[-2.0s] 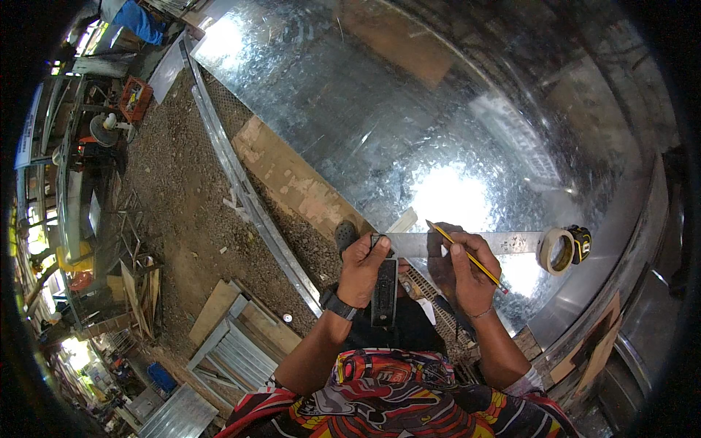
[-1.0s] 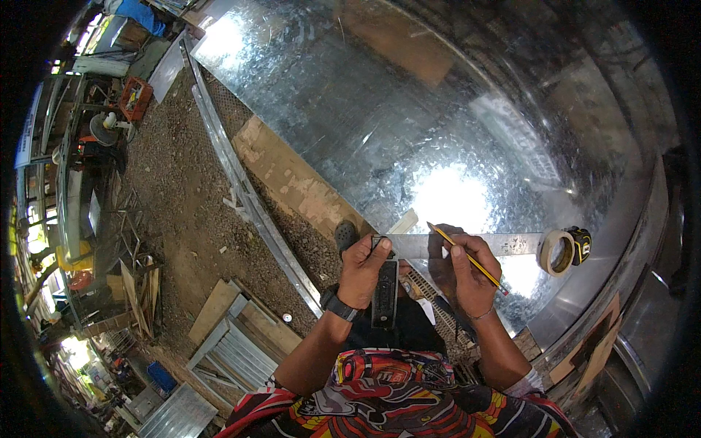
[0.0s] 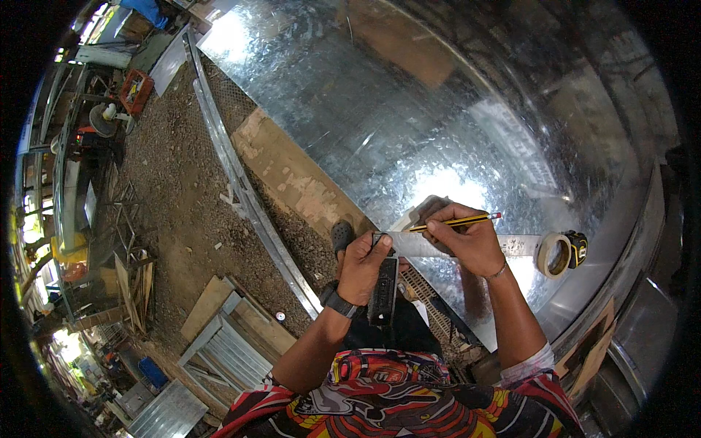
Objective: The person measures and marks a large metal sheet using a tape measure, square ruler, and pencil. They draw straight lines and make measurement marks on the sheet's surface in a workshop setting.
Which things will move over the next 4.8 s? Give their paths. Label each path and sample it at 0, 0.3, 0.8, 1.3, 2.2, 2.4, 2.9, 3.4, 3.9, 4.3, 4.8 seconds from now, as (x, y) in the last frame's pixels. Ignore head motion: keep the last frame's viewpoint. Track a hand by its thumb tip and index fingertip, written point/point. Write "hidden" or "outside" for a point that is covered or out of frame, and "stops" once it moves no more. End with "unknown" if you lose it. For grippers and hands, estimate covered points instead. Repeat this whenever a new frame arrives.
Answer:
steel try square with black handle: (409, 244) (407, 244) (401, 245) (399, 246) (400, 247) (400, 249) (402, 248) (412, 252) (411, 428) outside (592, 366)
yellow and black pencil: (455, 222) (456, 222) (443, 227) (431, 229) (432, 230) (428, 230) (440, 228) (470, 220) (479, 347) (477, 379) (522, 357)
left hand: (388, 237)/(395, 240) (389, 240)/(397, 237) (390, 241)/(395, 240) (391, 239)/(396, 240) (389, 237)/(397, 240) (389, 238)/(397, 239) (389, 236)/(397, 239) (388, 240)/(395, 240) (368, 350)/(374, 332) (384, 357)/(404, 319) (325, 242)/(329, 227)
right hand: (432, 226)/(432, 226) (432, 226)/(433, 225) (421, 233)/(422, 231) (408, 232)/(410, 230) (410, 232)/(411, 231) (404, 234)/(405, 232) (418, 232)/(418, 230) (466, 214)/(456, 208) (446, 334)/(473, 298) (446, 364)/(479, 362) (555, 348)/(557, 357)

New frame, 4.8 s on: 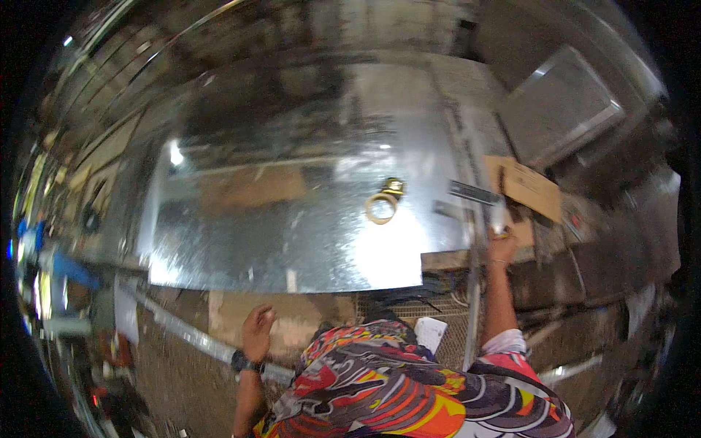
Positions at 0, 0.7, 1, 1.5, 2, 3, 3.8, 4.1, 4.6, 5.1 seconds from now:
steel try square with black handle: (490, 203) (481, 191) stops
yellow and black pencil: (401, 269) (447, 229) (460, 216) (407, 291) (424, 319) (353, 276) (380, 258) (381, 213) (397, 185) (435, 186)
roll of masking tape: (380, 208) (380, 208) (380, 208) (380, 208) (380, 208) (380, 208) (380, 208) (380, 208) (396, 199) (432, 198)
yellow and black tape measure: (393, 188) (393, 188) (393, 188) (393, 188) (393, 188) (393, 188) (393, 188) (393, 188) (411, 185) (446, 185)
left hand: (273, 316)/(272, 310) (323, 402)/(325, 401) (259, 364)/(256, 362) unknown
right hand: (490, 229)/(504, 229) (494, 206)/(502, 201) (465, 204)/(472, 195) (426, 272)/(435, 263) (432, 314)/(443, 308) (373, 257)/(378, 246) (387, 254)/(400, 238) (382, 226)/(392, 203) (388, 218)/(393, 188) (428, 217)/(429, 191)

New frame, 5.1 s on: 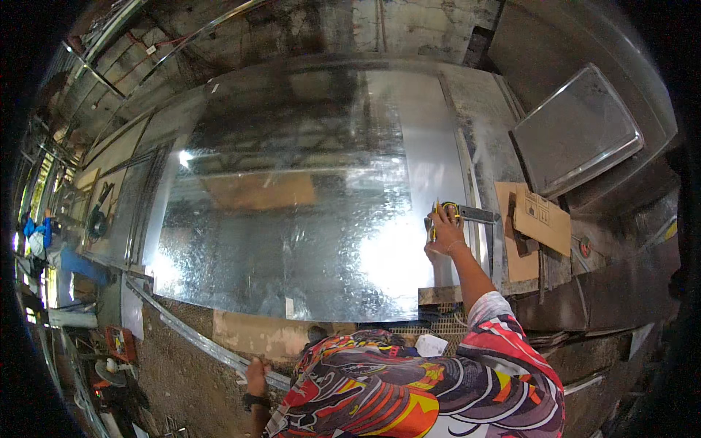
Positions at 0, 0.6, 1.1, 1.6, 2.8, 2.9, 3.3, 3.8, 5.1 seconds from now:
yellow and black pencil: (434, 222) (468, 252) hidden hidden (458, 259) stops
roll of masking tape: (434, 228) (450, 237) stops
yellow and black tape measure: (450, 211) (455, 213) hidden hidden (346, 262) (346, 262) (343, 272) stops
left hand: (256, 358)/(265, 362) (270, 378)/(274, 382) (288, 373)/(290, 371) (265, 363)/(267, 357) (285, 400)/(284, 389) (285, 395)/(284, 385) (304, 389)/(300, 391) (300, 379)/(298, 380) (282, 331)/(285, 311)
right hand: (429, 245)/(432, 217) (467, 261)/(467, 236) (432, 198)/(443, 176) (296, 254)/(298, 230) (342, 276)/(352, 256) (340, 277)/(352, 256) (364, 294)/(371, 273) (381, 283)/(387, 264) (311, 326)/(313, 318)

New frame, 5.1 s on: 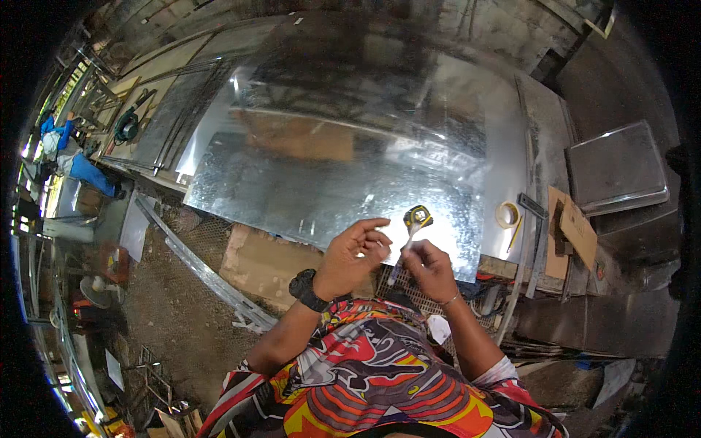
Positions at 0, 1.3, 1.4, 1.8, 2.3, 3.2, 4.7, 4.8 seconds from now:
white marker pen: (404, 254) (454, 233) (452, 235) stops
left hand: (389, 251)/(390, 231) (423, 191)/(423, 199) stops
right hand: (401, 257)/(403, 249) (434, 226)/(441, 226) (432, 225)/(439, 229) (432, 220)/(438, 229) (431, 220)/(436, 227) stops

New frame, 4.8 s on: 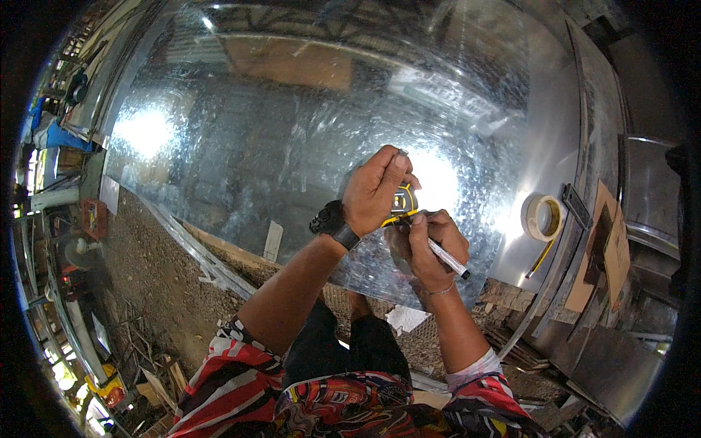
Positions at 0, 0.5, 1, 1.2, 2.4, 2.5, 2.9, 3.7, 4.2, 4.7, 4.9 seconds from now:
yellow and black tape measure: (402, 204) (402, 204) (402, 204) (402, 204) (395, 204) (395, 204) (389, 199) (387, 228) (385, 221) (388, 229) (388, 229)
white marker pen: (442, 254) (440, 256) (441, 257) (441, 257) (462, 258) (443, 248) (414, 211) (416, 264) (406, 256) (423, 276) (405, 279)
left hand: (404, 158)/(406, 172) (405, 159)/(406, 173) (403, 159)/(406, 173) (403, 159)/(406, 173) (386, 153)/(390, 151) (361, 153)/(366, 149) (376, 223)/(368, 199) (330, 215)/(341, 201) (337, 223)/(348, 201) (343, 266)/(369, 221) (347, 273)/(381, 246)
right hand: (417, 217)/(415, 222) (418, 216)/(421, 225) (416, 217)/(414, 223) (418, 217)/(415, 224) (420, 235)/(433, 218) (398, 242)/(427, 208) (395, 220)/(405, 184) (368, 250)/(409, 231) (396, 231)/(409, 212) (419, 241)/(387, 225) (402, 246)/(379, 229)

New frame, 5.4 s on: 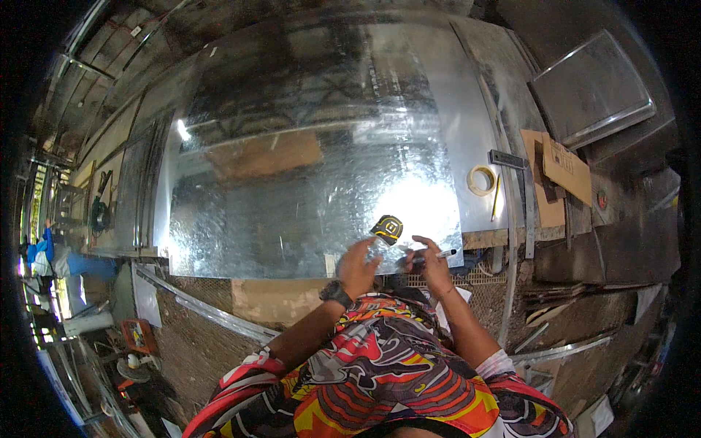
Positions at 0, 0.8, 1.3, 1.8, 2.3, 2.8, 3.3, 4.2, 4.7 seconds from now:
yellow and black tape measure: (388, 229) (388, 234) (384, 294) (368, 309) (355, 267) (376, 295) (338, 248) (350, 261) (403, 247)
white marker pen: (437, 256) (388, 245) (399, 284) (368, 289) (366, 258) (388, 293) (348, 224) (352, 241) (406, 244)
left hand: (382, 260)/(377, 239) (355, 231)/(356, 223) (198, 139)/(198, 143) (205, 126)/(207, 122) (347, 249)/(354, 245) (227, 140)/(237, 144) (325, 226)/(333, 223) (334, 239)/(339, 238) (271, 171)/(275, 175)
right hand: (421, 250)/(411, 242) (388, 254)/(388, 225) (393, 310)/(381, 288) (360, 301)/(359, 294) (358, 267)/(359, 260) (380, 304)/(377, 291) (337, 238)/(336, 225) (349, 255)/(351, 244) (405, 258)/(402, 245)

